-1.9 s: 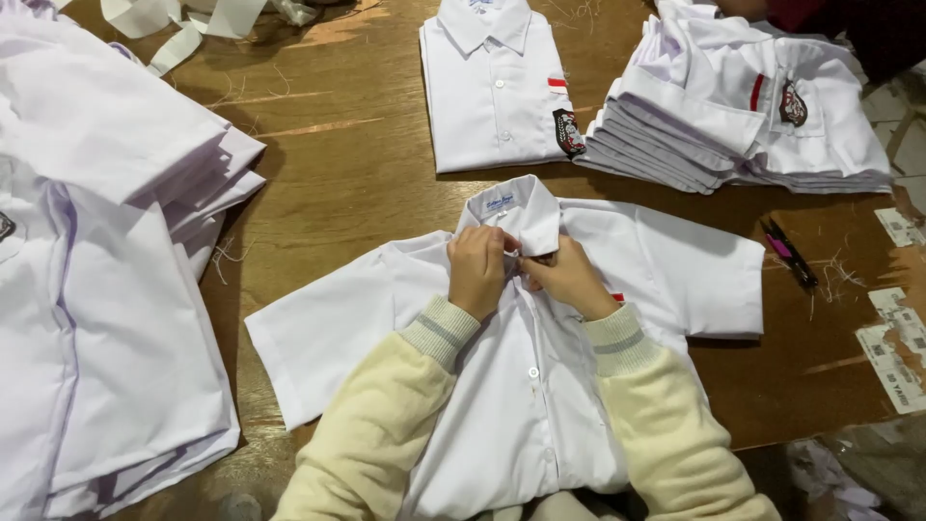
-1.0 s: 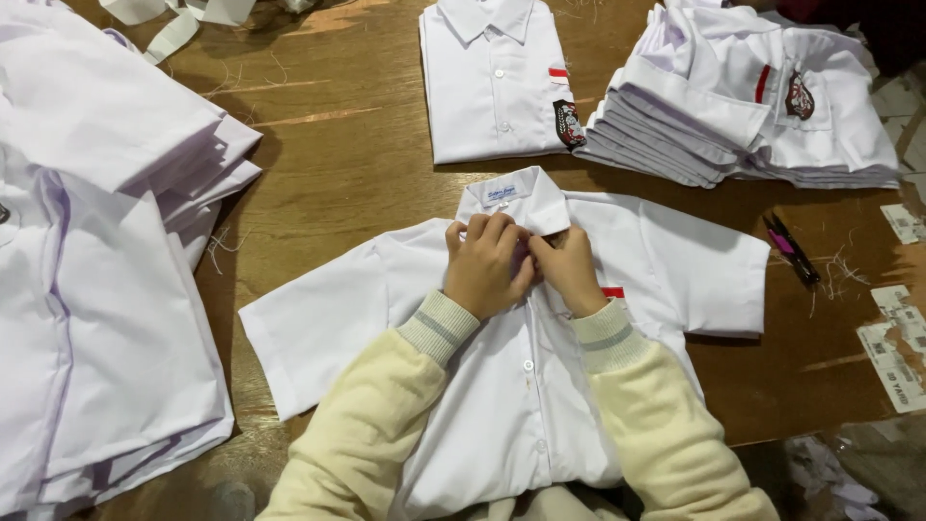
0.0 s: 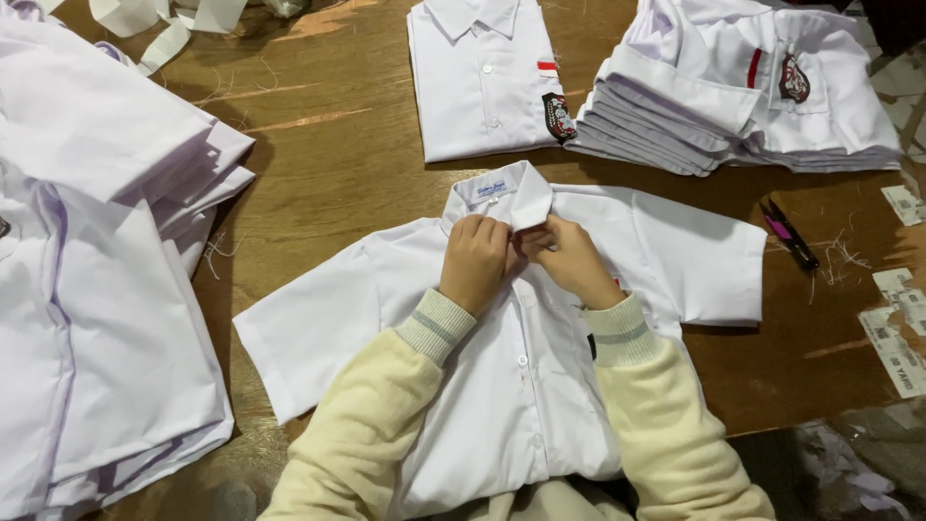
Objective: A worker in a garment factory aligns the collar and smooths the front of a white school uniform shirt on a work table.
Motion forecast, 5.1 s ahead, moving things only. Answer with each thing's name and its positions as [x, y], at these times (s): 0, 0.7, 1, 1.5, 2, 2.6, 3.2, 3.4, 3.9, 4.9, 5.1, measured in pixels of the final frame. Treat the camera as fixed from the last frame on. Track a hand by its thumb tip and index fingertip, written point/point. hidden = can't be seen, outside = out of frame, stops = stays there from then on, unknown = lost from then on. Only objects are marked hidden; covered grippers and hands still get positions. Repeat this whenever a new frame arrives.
left hand: [512, 242]/[505, 236] [505, 247]/[499, 239] [503, 247]/[498, 239] [504, 245]/[498, 240] [503, 245]/[501, 238] [504, 246]/[503, 237] [505, 248]/[502, 238] [504, 247]/[500, 238] [500, 240]/[499, 241] [473, 245]/[485, 233] [487, 239]/[483, 233]
right hand: [522, 251]/[523, 234] [514, 249]/[525, 233] [513, 248]/[525, 230] [511, 248]/[526, 234] [513, 247]/[522, 234] [513, 246]/[521, 232] [510, 246]/[520, 233] [511, 248]/[521, 234] [516, 252]/[521, 235] [548, 231]/[552, 219] [551, 209]/[542, 191]

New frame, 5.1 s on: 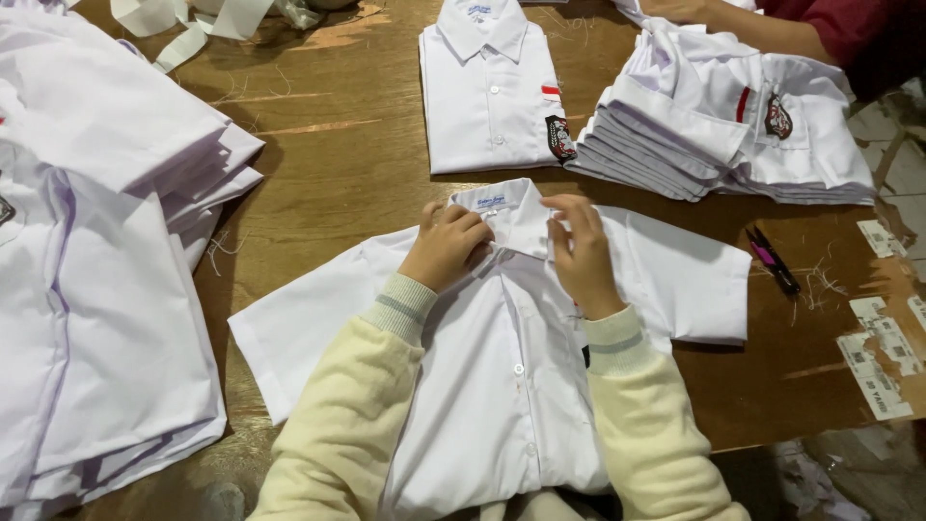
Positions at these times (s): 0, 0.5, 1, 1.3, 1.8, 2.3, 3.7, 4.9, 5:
left hand: [487, 249]/[484, 242] [492, 242]/[479, 231] [485, 243]/[482, 226] [489, 230]/[482, 229] [448, 198]/[452, 189] [443, 219]/[440, 204] [446, 224]/[441, 198] [448, 195]/[443, 192] [448, 194]/[444, 193]
right hand: [552, 222]/[544, 204] [510, 244]/[525, 234] [501, 244]/[509, 232] [497, 241]/[509, 233] [529, 209]/[516, 202] [452, 191]/[466, 209] [449, 203]/[457, 207] [447, 216]/[460, 216] [450, 215]/[462, 217]

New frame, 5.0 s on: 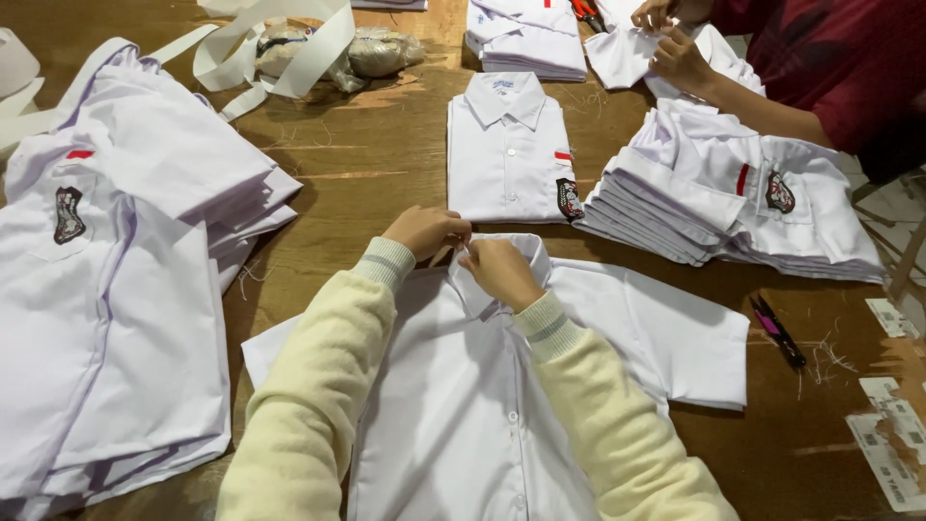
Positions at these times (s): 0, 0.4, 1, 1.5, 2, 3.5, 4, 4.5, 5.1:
white short-sleeved school uniform shirt: [511, 391] [510, 389] [511, 390] [511, 394] [507, 392] [513, 373] [514, 372] [510, 384] [507, 372]
left hand: [462, 243]/[459, 242] [467, 246]/[459, 231] [467, 233]/[465, 231] [530, 275]/[514, 275] [420, 275]/[405, 265] [448, 246]/[448, 223] [507, 383]/[504, 341] [468, 390]/[464, 361] [372, 503]/[348, 505]
right hand: [462, 262]/[474, 265] [463, 256]/[467, 254] [559, 244]/[559, 219] [542, 260]/[546, 249] [551, 265]/[558, 261] [586, 242]/[595, 216] [511, 374]/[526, 373] [566, 403]/[560, 375] [673, 488]/[684, 509]

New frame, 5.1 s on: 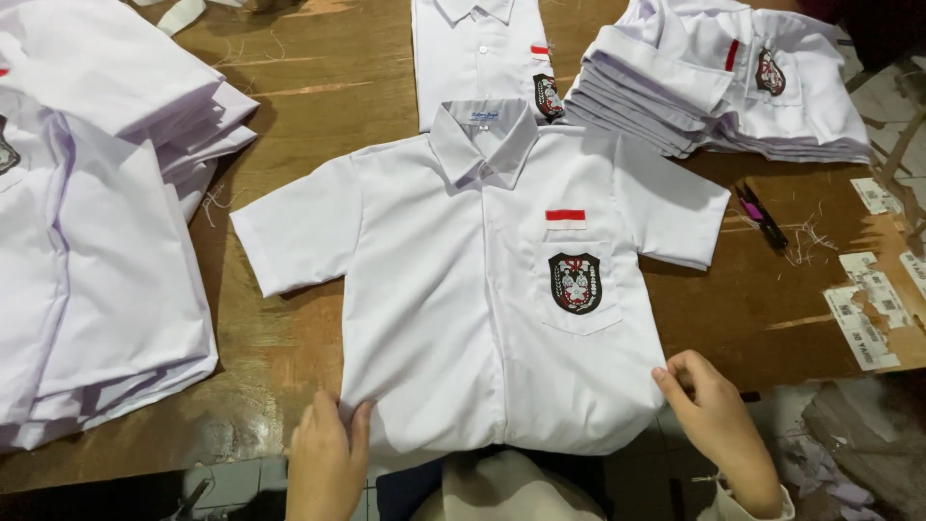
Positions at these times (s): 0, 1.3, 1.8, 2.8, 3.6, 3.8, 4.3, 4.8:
left hand: [367, 409]/[344, 414] [521, 454]/[524, 399] [497, 223]/[506, 205] [527, 134]/[511, 136] [521, 126]/[508, 135] [500, 110]/[500, 112] [416, 191]/[407, 164] [372, 177]/[362, 146]
right hand: [658, 371]/[668, 389] [546, 331]/[555, 337] [490, 285]/[500, 241] [549, 192]/[563, 162] [564, 180]/[597, 156] [563, 175]/[592, 153] [420, 195]/[423, 160] [422, 195]/[425, 159]

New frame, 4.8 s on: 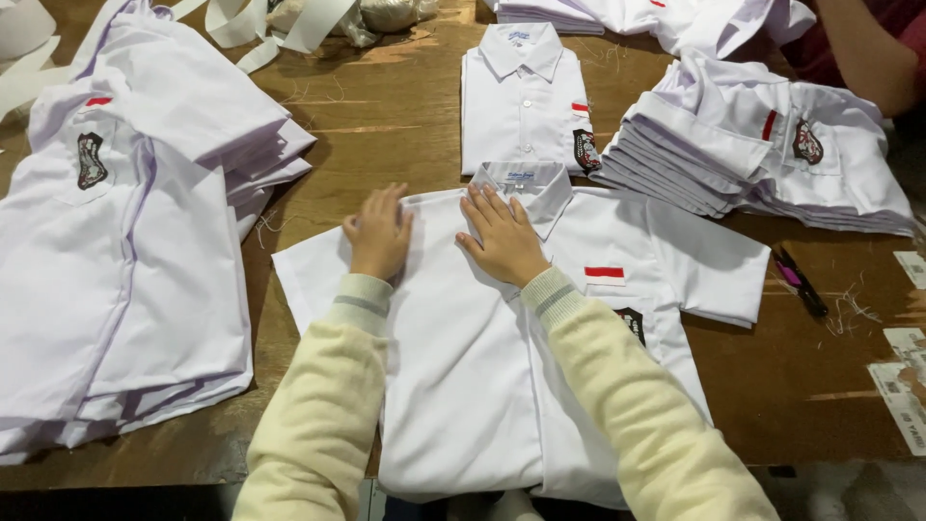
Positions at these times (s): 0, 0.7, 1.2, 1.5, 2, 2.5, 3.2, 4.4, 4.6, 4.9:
left hand: [409, 214]/[404, 185] [372, 212]/[358, 194] [372, 207]/[355, 182] [449, 205]/[449, 179] [524, 280]/[518, 273] [531, 272]/[525, 268] [529, 269]/[526, 266] [525, 272]/[517, 261] stops
right hand: [456, 235]/[461, 201] [458, 233]/[463, 201] [492, 189]/[499, 154] [552, 214]/[558, 217] [536, 280]/[537, 278] [546, 274]/[543, 272] [538, 269]/[538, 264] [536, 273]/[541, 251] [532, 276]/[540, 252] [529, 278]/[536, 257]

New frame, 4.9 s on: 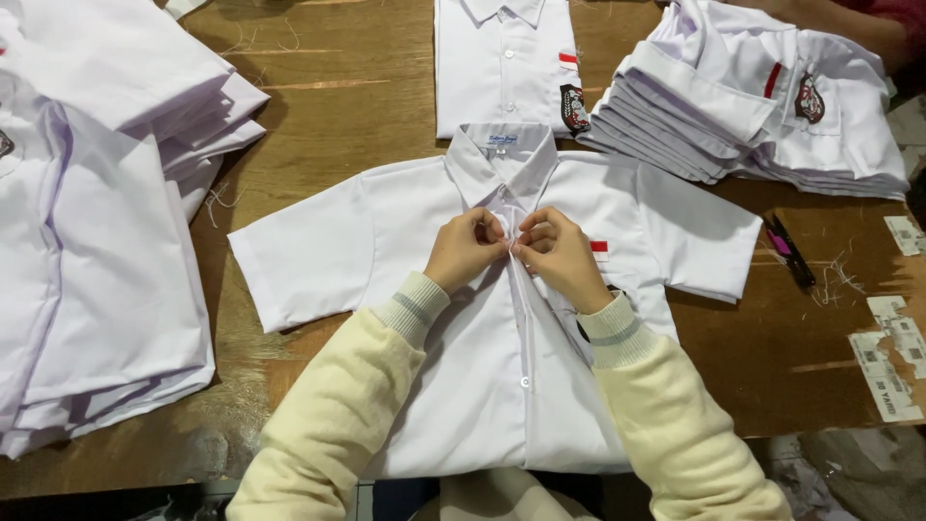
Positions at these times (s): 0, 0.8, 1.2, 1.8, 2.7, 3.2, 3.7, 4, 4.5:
right hand: [513, 254]/[520, 230] [515, 255]/[522, 233] [516, 255]/[523, 235] [523, 255]/[520, 245] [519, 255]/[520, 247] [520, 236]/[522, 245] [523, 238]/[521, 245] [519, 248]/[519, 244] [527, 246]/[529, 247]

